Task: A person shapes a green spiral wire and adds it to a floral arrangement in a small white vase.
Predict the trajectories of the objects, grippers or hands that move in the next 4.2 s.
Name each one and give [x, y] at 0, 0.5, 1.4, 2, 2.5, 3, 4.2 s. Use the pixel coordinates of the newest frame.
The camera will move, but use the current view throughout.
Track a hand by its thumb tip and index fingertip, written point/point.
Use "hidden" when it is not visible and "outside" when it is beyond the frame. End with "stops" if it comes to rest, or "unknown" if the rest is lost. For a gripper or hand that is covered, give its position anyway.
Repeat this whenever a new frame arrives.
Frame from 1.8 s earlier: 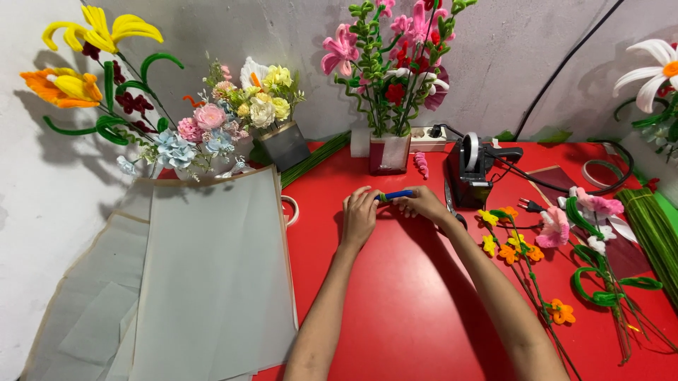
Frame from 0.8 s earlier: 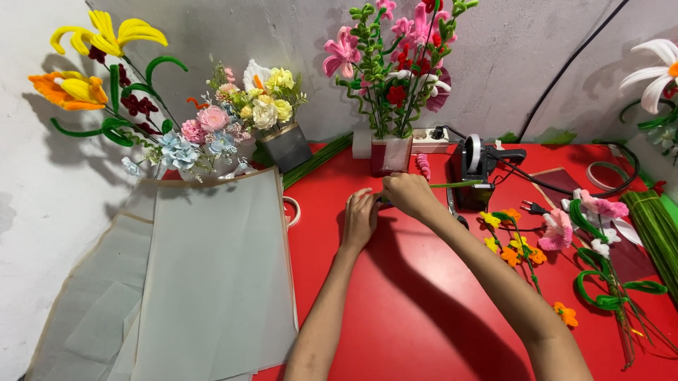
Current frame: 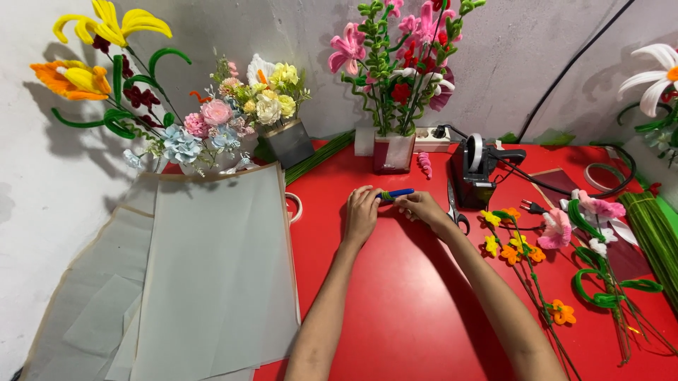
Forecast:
right hand: [398, 201]/[395, 204] [390, 186]/[394, 188] [400, 205]/[394, 203] [393, 185]/[396, 184] [388, 190]/[389, 188] [402, 201]/[395, 198] [384, 189]/[385, 184]

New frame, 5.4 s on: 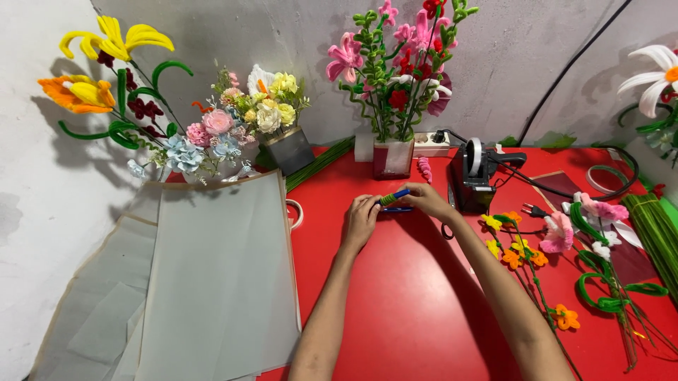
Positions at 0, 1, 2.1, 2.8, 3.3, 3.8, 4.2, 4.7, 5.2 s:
right hand: [399, 198]/[394, 197] [393, 198]/[387, 191] [397, 198]/[400, 182] [399, 199]/[397, 185] [401, 200]/[403, 186] [402, 201]/[406, 189] [401, 203]/[402, 197] stops

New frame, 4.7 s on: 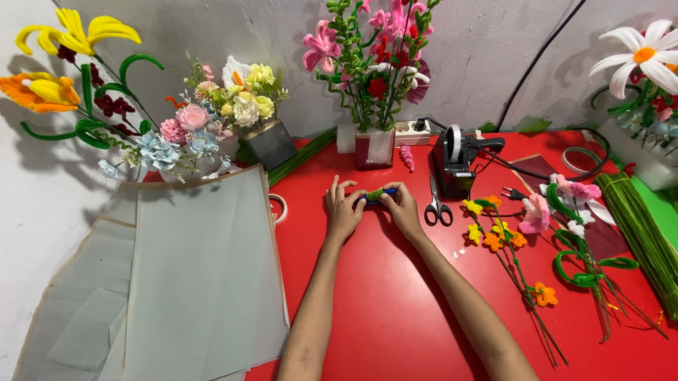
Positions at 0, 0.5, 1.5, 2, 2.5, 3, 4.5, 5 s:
green pipe cleaner: [374, 195] [372, 195] [374, 199] [380, 198] [382, 196] [392, 190] [386, 196] [389, 199]
blue-handled pliers: [378, 198] [376, 199] [378, 200] [374, 199] [372, 201] [373, 202] [335, 189] [335, 189]
left hand: [364, 200]/[367, 194] [362, 199]/[366, 193] [364, 203]/[367, 189] [370, 203]/[366, 195] [372, 204]/[361, 197] [371, 202]/[366, 196] [382, 202]/[384, 186] [382, 206]/[386, 191]
right hand: [383, 193]/[384, 187] [383, 193]/[385, 185] [379, 205]/[372, 185] [369, 204]/[369, 189] [372, 205]/[376, 186] [381, 196]/[390, 177] [397, 199]/[400, 189] [398, 196]/[396, 196]

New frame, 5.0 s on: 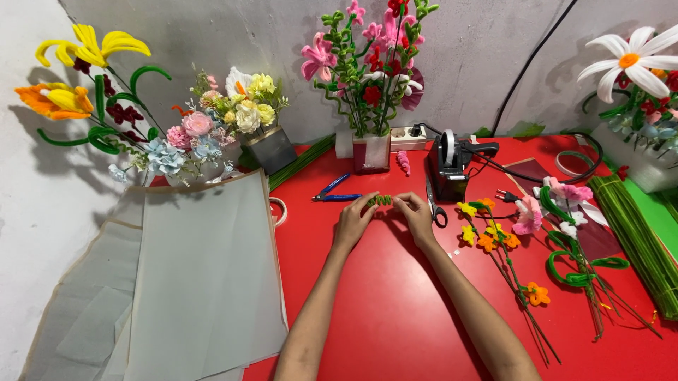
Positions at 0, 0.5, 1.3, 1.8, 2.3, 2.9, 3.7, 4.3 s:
green pipe cleaner: [382, 200] [371, 193] [377, 204] [377, 200] [377, 202] [375, 193] [386, 187] [383, 188]
left hand: [376, 207]/[379, 193] [370, 199]/[370, 186] [380, 210]/[378, 198] [363, 199]/[363, 190] [362, 202]/[362, 194] [340, 196]/[340, 191] [330, 205]/[331, 199] [330, 210]/[332, 203]
right hand: [392, 198]/[390, 197] [412, 190]/[436, 158] [387, 204]/[381, 196] [390, 203]/[389, 199] [389, 204]/[388, 200] [407, 190]/[405, 186] [447, 169]/[441, 167] [444, 165]/[438, 166]

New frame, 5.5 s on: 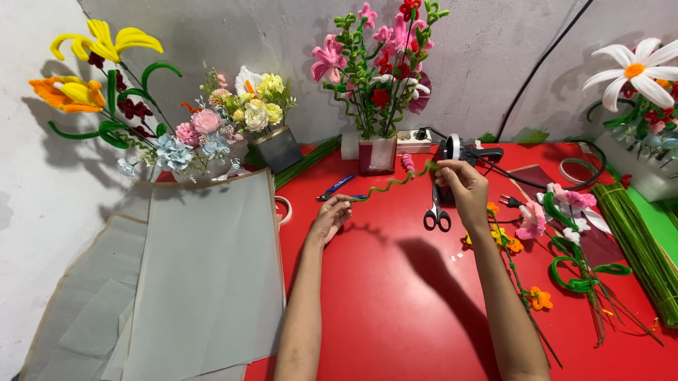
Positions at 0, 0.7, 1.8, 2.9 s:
green pipe cleaner: [394, 182] [395, 167] [415, 164] [421, 168]
left hand: [350, 204]/[350, 198] [363, 200]/[362, 194] [389, 210]/[386, 205] [386, 208]/[388, 204]
right hand: [445, 169]/[438, 162] [380, 207]/[376, 195] [388, 201]/[387, 203] [390, 201]/[388, 198]

